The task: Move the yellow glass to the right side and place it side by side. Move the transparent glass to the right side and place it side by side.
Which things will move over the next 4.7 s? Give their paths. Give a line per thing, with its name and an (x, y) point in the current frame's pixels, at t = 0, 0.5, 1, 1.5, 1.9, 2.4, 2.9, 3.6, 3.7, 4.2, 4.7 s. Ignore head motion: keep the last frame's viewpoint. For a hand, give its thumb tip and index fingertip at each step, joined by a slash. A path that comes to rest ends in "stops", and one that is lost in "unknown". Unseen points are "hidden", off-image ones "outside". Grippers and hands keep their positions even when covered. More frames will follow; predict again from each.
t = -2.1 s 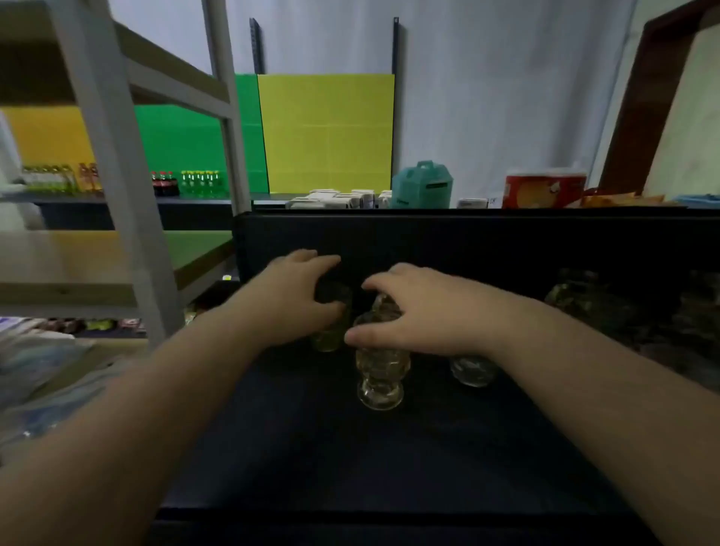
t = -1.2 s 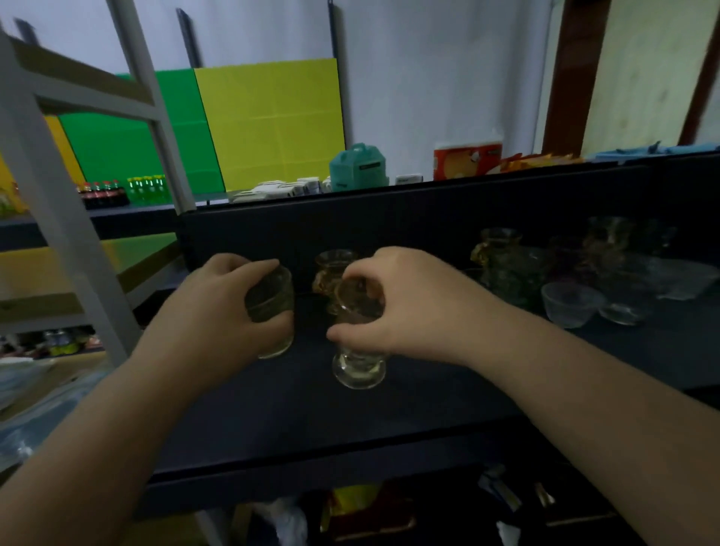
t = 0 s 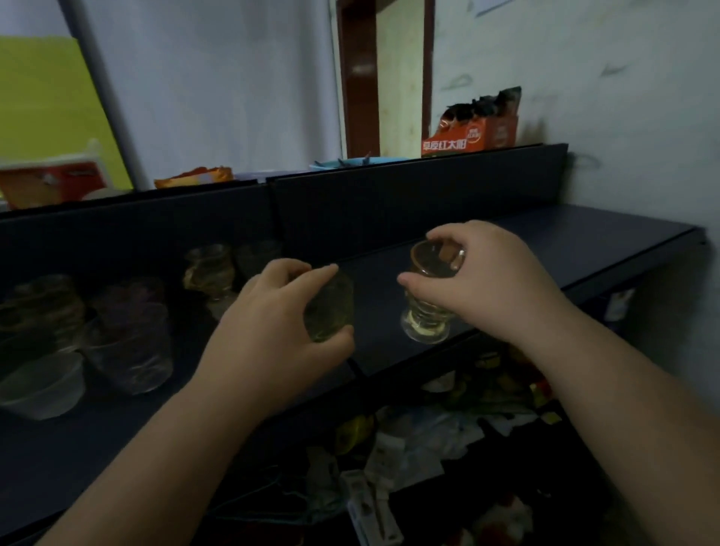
yellow glass tumbler: (330, 307) (362, 246) (388, 232) (462, 215) (455, 219) stops
yellow footed glass with handle: (431, 290) (384, 246) (361, 235) (355, 236) stops
left hand: (357, 332)/(340, 258) (381, 262)/(364, 214) (408, 244)/(389, 204) (480, 216)/(460, 188) (475, 217)/(448, 194) (465, 254)/(436, 219) (277, 457)/(172, 400) outside outside outside outside
right hand: (398, 276)/(422, 230) (361, 234)/(378, 225) (368, 230)/(375, 211) (527, 222)/(514, 202) (553, 227)/(538, 207) (510, 243)/(487, 215) (359, 353)/(321, 303) outside outside outside outside

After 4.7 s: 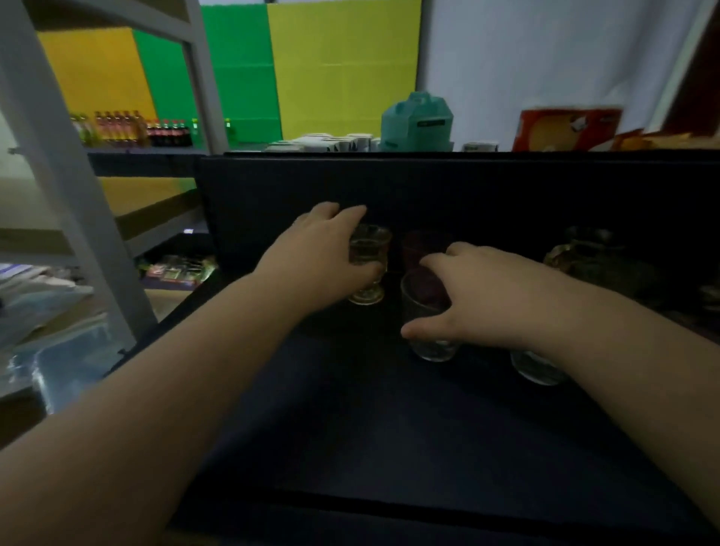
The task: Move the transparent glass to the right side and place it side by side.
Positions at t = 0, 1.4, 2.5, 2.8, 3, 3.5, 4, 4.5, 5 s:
yellow footed glass with handle: (368, 265) outside outside outside stops
clear glass tumbler: (431, 316) outside outside outside outside outside outside stops
left hand: (382, 264)/(363, 196) outside outside outside outside outside outside outside outside

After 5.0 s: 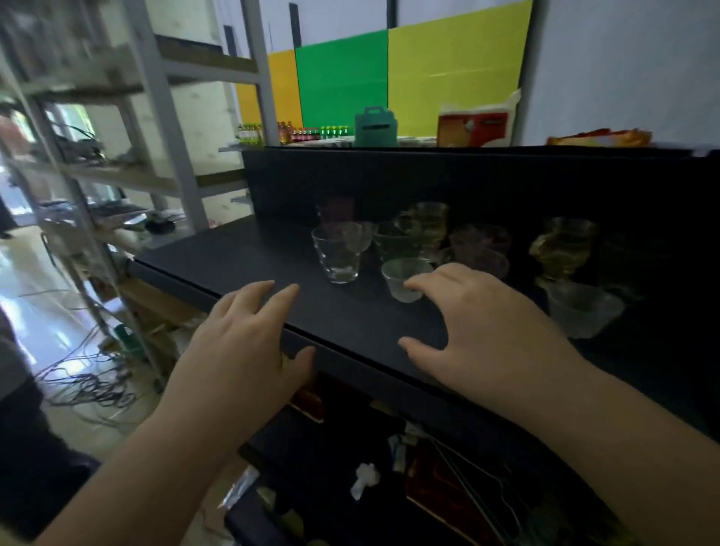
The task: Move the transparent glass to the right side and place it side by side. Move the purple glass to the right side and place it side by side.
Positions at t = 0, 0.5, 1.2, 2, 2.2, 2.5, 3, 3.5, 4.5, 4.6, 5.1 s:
purple glass tumbler: (335, 212) (335, 212) (335, 212) (335, 219) (331, 222) (311, 228) (316, 256) (626, 452) hidden hidden hidden
clear glass tumbler: (339, 252) (339, 252) (339, 252) (337, 252) (338, 253) (332, 258) (392, 310) outside hidden hidden hidden
left hand: (317, 354)/(296, 282) (278, 269)/(269, 219) (291, 220)/(298, 183) (331, 226)/(349, 190) (325, 227)/(345, 195) (306, 235)/(326, 200) (310, 274)/(347, 213) outside unknown
right hand: (391, 336)/(393, 272) (314, 256)/(326, 217) (278, 226)/(324, 207) (298, 230)/(327, 209) (298, 232)/(329, 212) (287, 237)/(322, 220) (323, 275)/(386, 238) outside unknown

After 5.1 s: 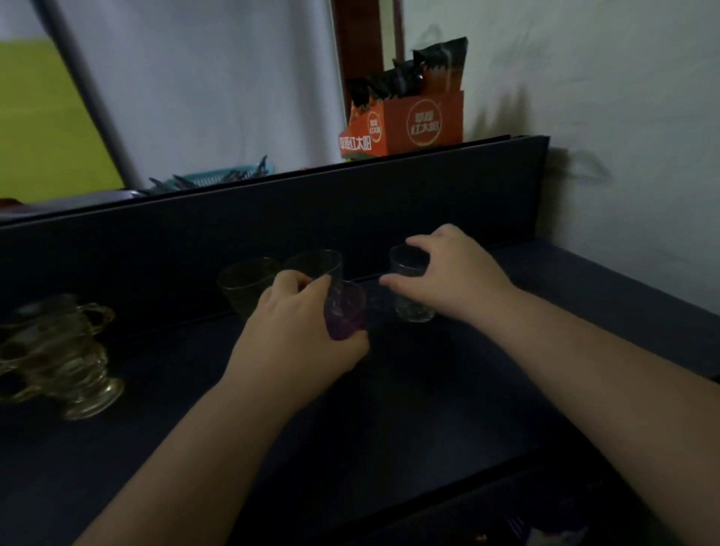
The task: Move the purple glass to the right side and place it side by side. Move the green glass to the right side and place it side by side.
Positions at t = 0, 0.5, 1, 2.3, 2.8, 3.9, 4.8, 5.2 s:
purple glass tumbler: (345, 312) (344, 297) (346, 294) hidden hidden hidden hidden (335, 296)
clear glass tumbler: (413, 283) (373, 270) (368, 264) hidden hidden hidden hidden hidden
left hand: (370, 330)/(340, 274) (373, 312)/(333, 265) (370, 301)/(323, 247) unknown
right hand: (379, 278)/(407, 233) (349, 283)/(373, 229) (355, 288)/(375, 241) outside outside outside unknown

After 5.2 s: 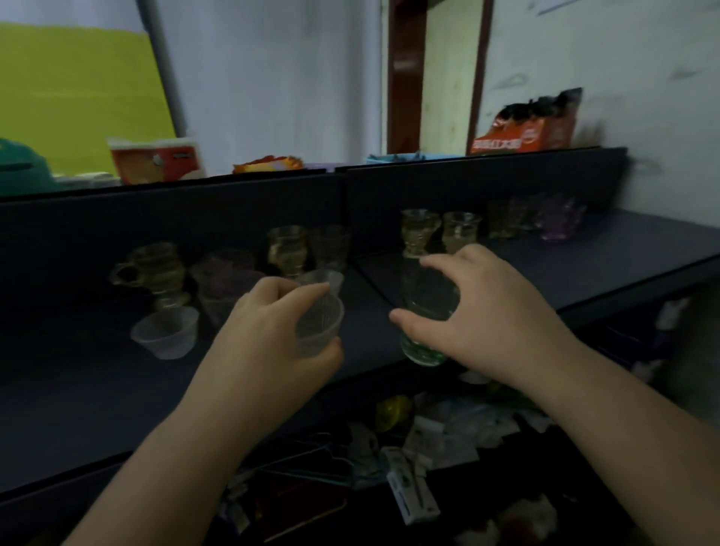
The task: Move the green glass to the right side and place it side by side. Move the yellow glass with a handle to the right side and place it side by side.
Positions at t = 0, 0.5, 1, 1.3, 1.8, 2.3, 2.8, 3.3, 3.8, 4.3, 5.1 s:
small ribbed frosted cup: (318, 323) (508, 304) (603, 263) (595, 251) (578, 242) (558, 234) (625, 226) (653, 209) (603, 205) stops
green glass tumbler: (429, 313) (601, 315) (678, 265) (651, 242) (558, 233) (531, 228) (536, 225) stops
left hand: (343, 338)/(333, 272) (540, 319)/(528, 262) (628, 271)/(619, 229) (618, 258)/(604, 222) (602, 250)/(584, 215) (581, 243)/(565, 206) (647, 236)/(637, 200) (673, 213)/(655, 193) (616, 209)/(594, 194) (681, 210)/(659, 186) (587, 300)/(540, 256)
right hand: (389, 312)/(414, 253) (584, 303)/(597, 255) (667, 250)/(681, 217) (650, 229)/(652, 202) (563, 228)/(557, 203) (536, 228)/(536, 199) (644, 230)/(644, 204) (707, 216)/(703, 192) outside/(714, 195) (700, 215)/(685, 195) (609, 271)/(577, 235)

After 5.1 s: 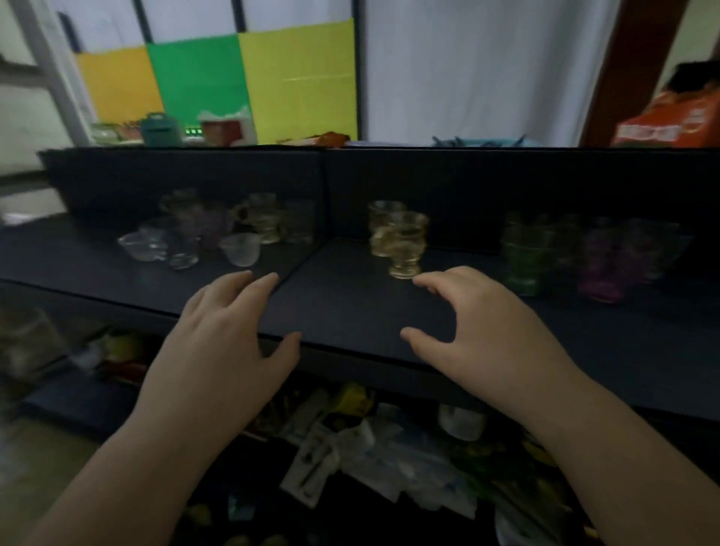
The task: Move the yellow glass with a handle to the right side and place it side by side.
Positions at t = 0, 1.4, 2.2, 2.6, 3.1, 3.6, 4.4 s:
small ribbed frosted cup: (142, 245) (142, 245) (82, 231) (69, 228) (61, 218) (163, 273) (346, 276)
yellow footed glass with handle: (182, 209) (182, 209) (180, 214) (169, 218) (125, 177) (283, 273) (453, 268)
left hand: (301, 337)/(275, 266) (103, 253)/(100, 207) (69, 238)/(83, 205) (56, 233)/(70, 201) (42, 228)/(62, 191) (146, 290)/(168, 236) (343, 290)/(364, 239)
right hand: (397, 326)/(406, 268) (104, 220)/(120, 191) (145, 210)/(171, 180) (130, 212)/(158, 190) (71, 158)/(110, 137) (211, 246)/(270, 209) (413, 244)/(461, 205)

